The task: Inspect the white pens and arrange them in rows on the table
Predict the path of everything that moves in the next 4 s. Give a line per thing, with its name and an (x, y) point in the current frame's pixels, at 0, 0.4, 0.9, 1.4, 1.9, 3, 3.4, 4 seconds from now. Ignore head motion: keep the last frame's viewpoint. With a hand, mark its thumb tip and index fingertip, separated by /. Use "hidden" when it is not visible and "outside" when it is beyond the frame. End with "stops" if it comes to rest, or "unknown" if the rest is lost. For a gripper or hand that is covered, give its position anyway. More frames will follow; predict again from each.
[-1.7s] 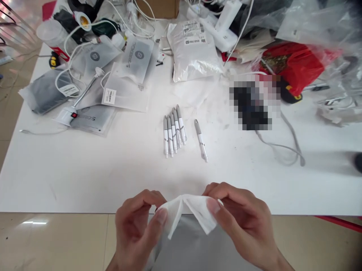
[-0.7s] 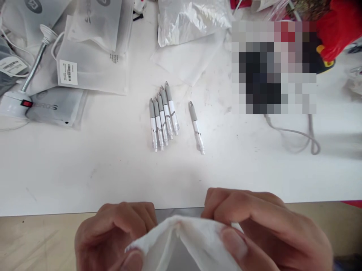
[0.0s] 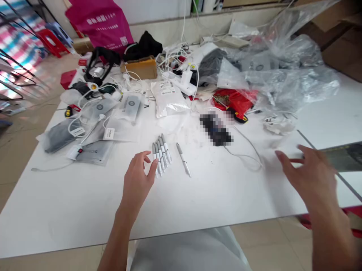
white pen with grey grip: (155, 157) (154, 159) (154, 151) (173, 147) (172, 155) (173, 155) (171, 151) (170, 151)
left hand: (155, 161)/(152, 155) (157, 160)/(154, 162) (161, 158)/(158, 153) (163, 148)/(167, 137) (169, 155)/(168, 145) (165, 151)/(161, 153) (155, 144)/(153, 145) (159, 145)/(159, 147)
right hand: (278, 155)/(290, 153) (232, 162)/(238, 157) (204, 161)/(208, 152) (180, 153)/(175, 159) (178, 158)/(174, 167) (177, 160)/(177, 159) (180, 157)/(172, 154) (180, 157)/(171, 153)

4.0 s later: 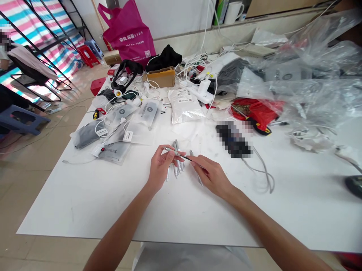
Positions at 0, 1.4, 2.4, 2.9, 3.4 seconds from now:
white pen with grey grip: (184, 157) (190, 163) (188, 163) (190, 161) (188, 164)
left hand: (175, 150)/(174, 151) (188, 163)/(188, 162) (188, 164)/(188, 162) (183, 160)/(181, 153) (179, 157)/(183, 158)
right hand: (195, 164)/(185, 159) (190, 168)/(193, 166) (192, 167)/(189, 170) (192, 166)/(192, 167) (191, 168)/(190, 171)

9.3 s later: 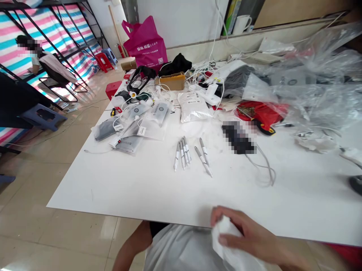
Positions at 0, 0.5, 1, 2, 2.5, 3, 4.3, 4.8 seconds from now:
white paper tissue: (229, 241) (234, 243) (237, 214) (193, 188) (202, 208) (199, 192) (217, 195) (239, 191)
left hand: (152, 223)/(153, 217) (181, 155)/(176, 151) (184, 155)/(181, 152) (176, 173)/(170, 194) unknown
right hand: (217, 236)/(216, 229) (224, 229)/(226, 234) (231, 191)/(249, 207) (210, 175)/(230, 194) (216, 178)/(218, 195) (214, 177)/(210, 184) (232, 195)/(232, 188) (241, 191)/(240, 185)

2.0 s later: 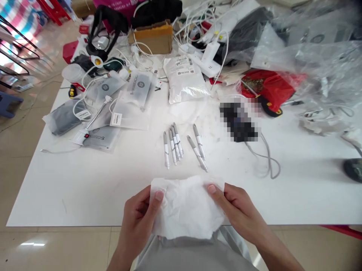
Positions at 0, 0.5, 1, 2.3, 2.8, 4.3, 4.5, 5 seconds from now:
white paper tissue: (187, 206) (198, 232) (196, 220) (215, 209) (240, 199) (311, 139) stops
white pen with grey grip: (166, 150) (166, 150) (166, 150) (166, 150) (166, 150) (192, 135) (188, 141) (183, 147)
right hand: (208, 184)/(231, 203) (218, 194)/(218, 210) (216, 193)/(207, 193) (236, 210)/(233, 195) (245, 200)/(243, 189) (199, 143)/(192, 145) (194, 148)/(188, 151) (191, 156)/(185, 154)

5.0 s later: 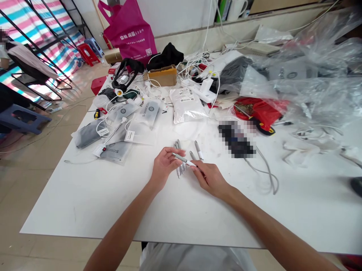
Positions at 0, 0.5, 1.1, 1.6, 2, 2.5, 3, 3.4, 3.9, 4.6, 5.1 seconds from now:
white pen with grey grip: (186, 161) (185, 160) (186, 159) (185, 158) (182, 154) (181, 154) (180, 153) (181, 152) (183, 157) (186, 159) (187, 159)
left hand: (182, 160)/(177, 154) (181, 159)/(180, 152) (179, 155)/(175, 159) (180, 156)/(179, 158) (172, 150)/(173, 150) (170, 149)/(172, 150) (165, 147)/(167, 147) (165, 147)/(166, 148) (171, 151)/(173, 150) (186, 162)/(185, 159) (186, 163)/(186, 159)
right hand: (193, 168)/(188, 167) (193, 167)/(189, 165) (193, 165)/(191, 163) (194, 164)/(189, 162) (193, 164)/(187, 157) (195, 163)/(186, 155) (193, 162)/(191, 155) (194, 162)/(192, 157) (191, 164)/(194, 161) (192, 166)/(190, 164) (192, 166)/(190, 165)

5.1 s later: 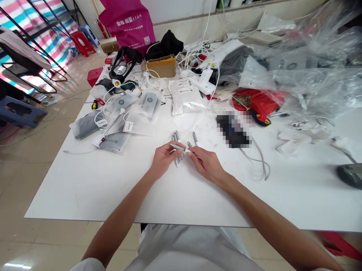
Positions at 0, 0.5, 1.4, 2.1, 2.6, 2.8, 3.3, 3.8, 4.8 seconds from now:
white pen with grey grip: (189, 145) (189, 145) (189, 145) (189, 145) (189, 145) (189, 145) (197, 160) (196, 154) (196, 158)
white pen with grey grip: (185, 149) (185, 151) (183, 151) (177, 152) (178, 150) (179, 153) (209, 139) (200, 143) (200, 153)
white pen with grey grip: (196, 139) (196, 139) (196, 139) (196, 139) (196, 139) (196, 139) (196, 139) (198, 144) (199, 155)
left hand: (183, 151)/(184, 149) (184, 152)/(185, 149) (181, 150)/(182, 148) (176, 147)/(182, 149) (177, 150)/(184, 149) (180, 151)/(186, 148) (212, 181)/(204, 151) (205, 172)/(205, 150) (203, 177)/(207, 152)
right hand: (189, 154)/(188, 154) (189, 154)/(188, 154) (188, 156)/(186, 157) (180, 175)/(175, 166) (181, 173)/(174, 170) (179, 182)/(175, 172) (208, 146)/(205, 135) (204, 148)/(202, 141) (203, 156)/(197, 149)

